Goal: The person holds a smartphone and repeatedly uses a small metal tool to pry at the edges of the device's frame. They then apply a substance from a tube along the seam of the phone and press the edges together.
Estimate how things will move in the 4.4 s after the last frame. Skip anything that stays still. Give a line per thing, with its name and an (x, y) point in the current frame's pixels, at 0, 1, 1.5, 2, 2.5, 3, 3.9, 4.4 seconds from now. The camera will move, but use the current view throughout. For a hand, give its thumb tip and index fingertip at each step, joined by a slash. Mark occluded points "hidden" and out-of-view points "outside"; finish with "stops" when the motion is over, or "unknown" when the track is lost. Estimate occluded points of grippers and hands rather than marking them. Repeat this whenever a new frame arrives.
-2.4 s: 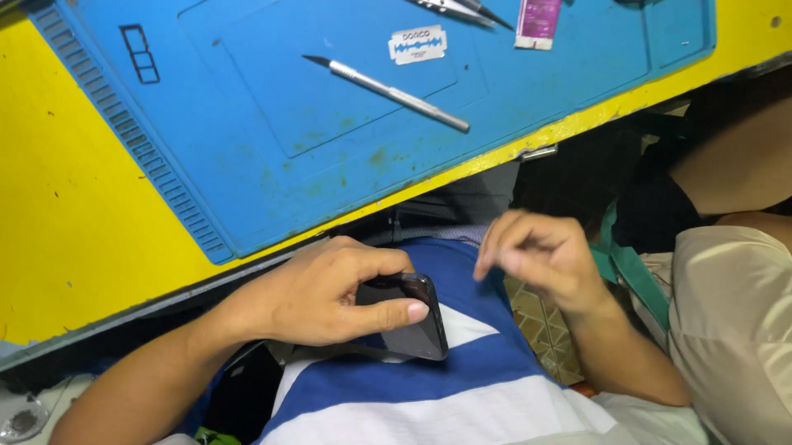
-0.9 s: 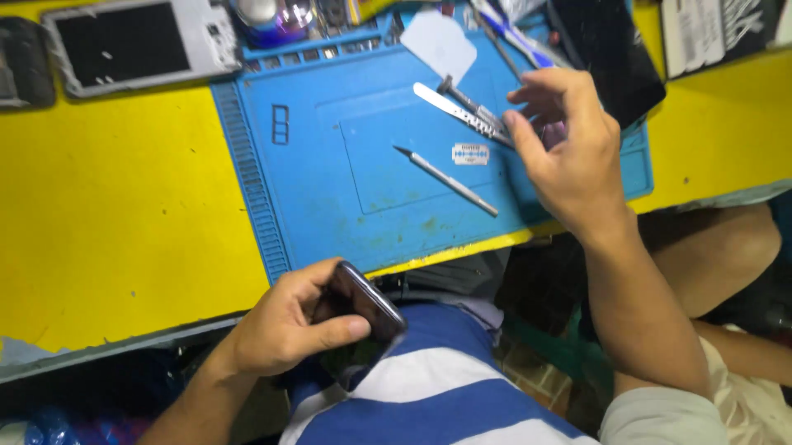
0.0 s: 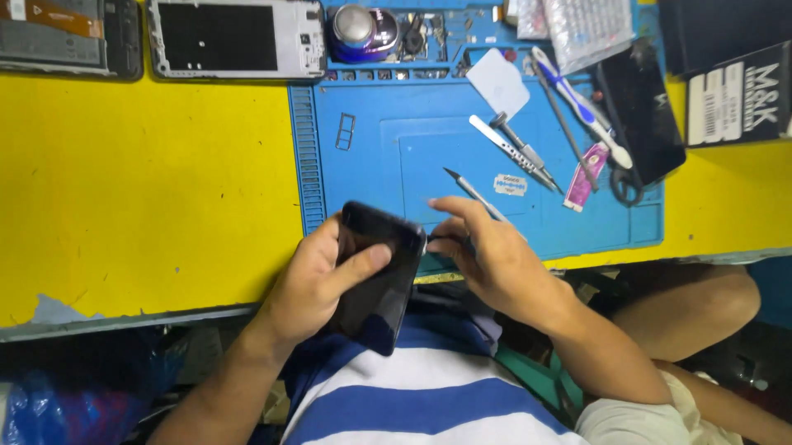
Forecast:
black smartphone: (375, 277) (371, 249) (370, 244) (349, 254) (231, 320) (417, 241) (435, 262) (438, 263)
yellow and silver glue tube: hidden (419, 241) (417, 237) (403, 234) (429, 236) (593, 230) (546, 292) (540, 297)
small black tube cap: (436, 245) (439, 245) (467, 242) (544, 157) stops
left hand: (379, 250)/(384, 233) (378, 214)/(382, 193) (377, 209)/(377, 190) (354, 225)/(357, 203) (223, 327)/(194, 314) (428, 253)/(408, 228) (441, 274)/(427, 249) (442, 275)/(427, 250)
right hand: (435, 245)/(430, 207) (421, 255)/(445, 203) (462, 234)/(468, 214) (414, 242)/(422, 181) (443, 241)/(420, 182) (565, 243)/(561, 192) (508, 305)/(520, 252) (519, 313)/(521, 266)

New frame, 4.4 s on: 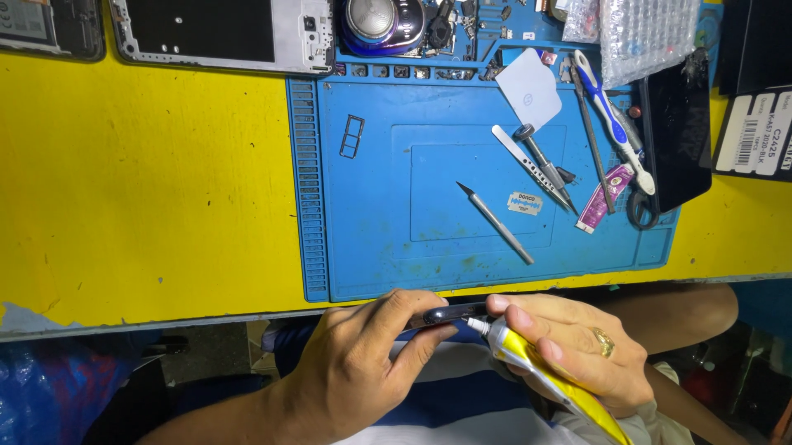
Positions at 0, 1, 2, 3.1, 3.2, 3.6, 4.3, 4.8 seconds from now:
black smartphone: (448, 318) (445, 329) (386, 312) (408, 312) (411, 313) (417, 315) (381, 305) (381, 309)
yellow and silver glue tube: (554, 376) (539, 388) (591, 286) (550, 374) (550, 374) (538, 376) (504, 176) (491, 141)
left hand: (451, 330)/(437, 304) (455, 337)/(448, 318) (408, 328)/(393, 301) (420, 326)/(401, 298) (422, 326)/(401, 300) (426, 325)/(405, 300) (401, 292)/(383, 286) (420, 317)/(403, 307)
right hand: (526, 375)/(538, 342) (527, 396)/(538, 366) (553, 278)/(582, 209) (508, 366)/(547, 337) (514, 367)/(544, 341) (503, 372)/(536, 347) (474, 207)/(520, 104) (484, 307)/(480, 303)

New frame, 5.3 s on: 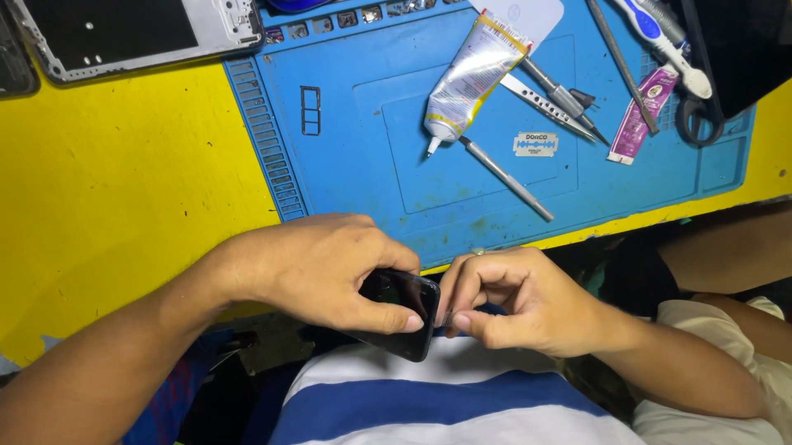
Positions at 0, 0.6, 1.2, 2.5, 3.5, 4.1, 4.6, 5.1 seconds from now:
black smartphone: (386, 311) (387, 314) (388, 317) (429, 393) (422, 325) (451, 310) (449, 286) (496, 305)
left hand: (414, 325)/(384, 310) (421, 331)/(384, 311) (429, 308)/(376, 306) (428, 372)/(436, 370) (439, 314)/(433, 303) (472, 311)/(466, 300) (474, 310)/(454, 301) (515, 358)/(499, 325)
right hand: (455, 325)/(462, 328) (443, 326)/(455, 329) (445, 324)/(453, 325) (457, 370)/(462, 321) (598, 241)/(612, 209) (605, 234)/(610, 241) (599, 254)/(596, 255) (577, 236)/(570, 235)

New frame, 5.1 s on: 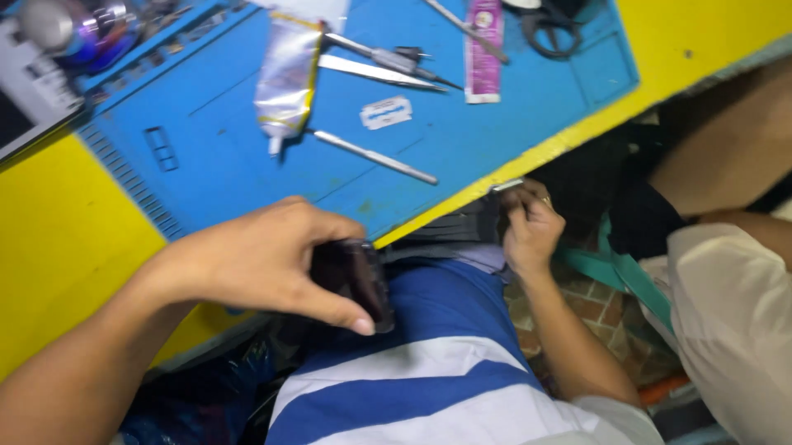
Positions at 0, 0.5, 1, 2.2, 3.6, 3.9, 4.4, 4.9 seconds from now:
black smartphone: (346, 284) (358, 312) (362, 312) (355, 315) (257, 301) (225, 257) stops
left hand: (368, 333)/(364, 303) (368, 359)/(342, 311) (372, 369)/(335, 311) (370, 364)/(341, 319) (284, 352)/(266, 294) (288, 273)/(265, 217) (153, 297)/(113, 273) unknown
right hand: (510, 193)/(505, 195) (411, 341)/(415, 344) (394, 351)/(402, 351) (394, 350)/(395, 347) (422, 290)/(402, 291) (468, 204)/(495, 208) (457, 246)/(454, 246) outside

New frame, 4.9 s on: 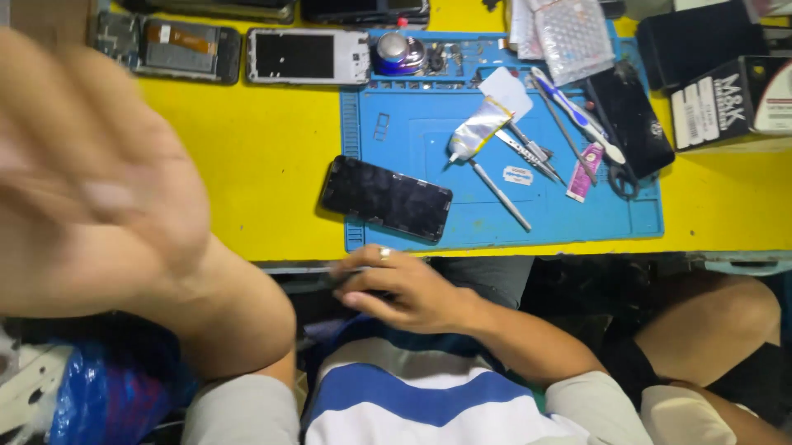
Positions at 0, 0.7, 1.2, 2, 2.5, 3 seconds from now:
yellow and silver glue tube: (479, 129) (483, 109) (465, 47) (412, 118) stops
small black tube cap: (546, 153) (546, 153) (517, 143) (457, 121) (462, 141) (460, 141)
left hand: (13, 160)/(57, 226) (458, 145)/(459, 153) (463, 83)/(474, 40) (429, 125)/(421, 104) (424, 119)/(434, 91) (423, 125)/(432, 92)
right hand: (348, 301)/(341, 296) (551, 143)/(547, 153) (550, 142)/(549, 134) (459, 104)/(467, 96) (461, 124)/(472, 113) (459, 127)/(469, 113)

